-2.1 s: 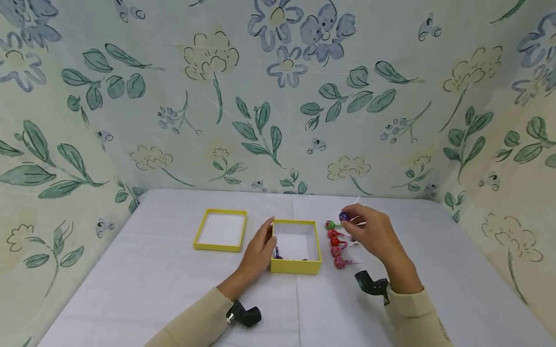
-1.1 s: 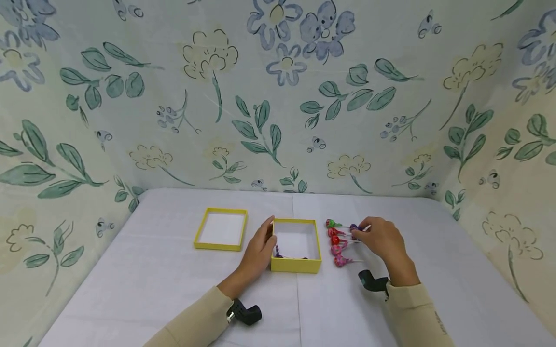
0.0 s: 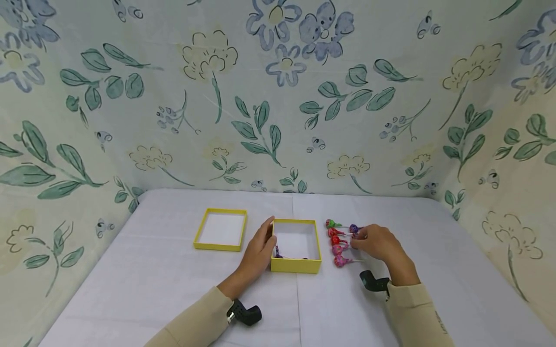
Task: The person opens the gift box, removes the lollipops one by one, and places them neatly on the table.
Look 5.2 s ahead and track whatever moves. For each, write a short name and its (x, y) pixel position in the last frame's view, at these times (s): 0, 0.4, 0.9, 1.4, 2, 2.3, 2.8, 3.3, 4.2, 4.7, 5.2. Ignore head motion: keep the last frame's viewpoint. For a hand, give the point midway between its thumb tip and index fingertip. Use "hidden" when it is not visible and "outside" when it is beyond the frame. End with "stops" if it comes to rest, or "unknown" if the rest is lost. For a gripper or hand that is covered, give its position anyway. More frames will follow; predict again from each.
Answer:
right hand: (360, 244) (363, 248) (363, 247) (362, 252) (364, 249) (365, 250) (367, 250) (360, 243) (339, 236) (327, 239) (308, 249)

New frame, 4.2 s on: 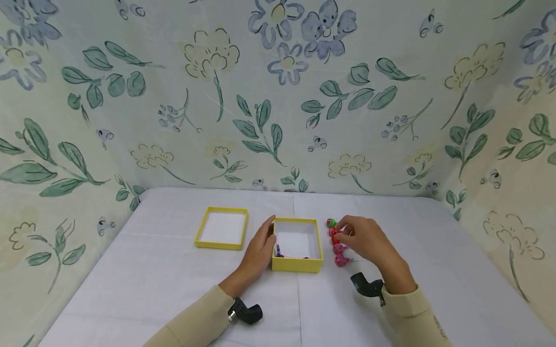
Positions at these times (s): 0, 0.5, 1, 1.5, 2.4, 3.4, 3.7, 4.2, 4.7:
purple lollipop: (280, 254) (280, 254) (280, 254) (280, 254) (279, 254) (290, 241) (296, 240) (309, 235) (332, 235)
right hand: (340, 235) (328, 238) (309, 248) (289, 251) (282, 256) (293, 245) (299, 244) (312, 240) (337, 237)

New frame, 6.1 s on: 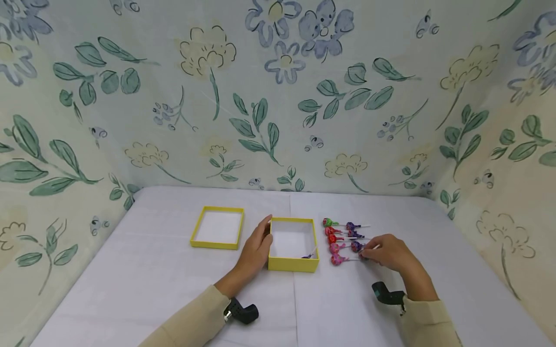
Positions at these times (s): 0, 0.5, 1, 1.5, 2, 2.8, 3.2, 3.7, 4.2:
purple lollipop: (306, 257) (306, 257) (306, 257) (306, 257) (306, 257) (306, 257) (304, 257) (301, 252) (306, 240)
right hand: (370, 255) (370, 254) (372, 251) (348, 241) (319, 243) (309, 257) (311, 260) (311, 252) (317, 239)

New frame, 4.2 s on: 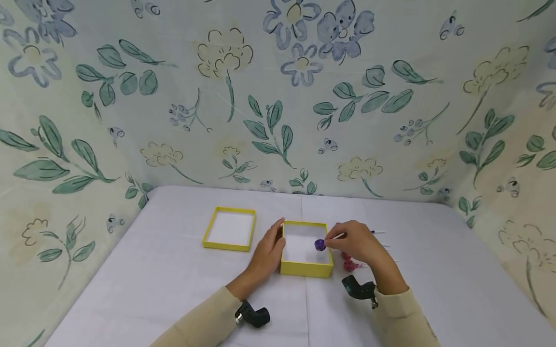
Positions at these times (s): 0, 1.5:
purple lollipop: (320, 245) (381, 271)
right hand: (330, 244) (395, 271)

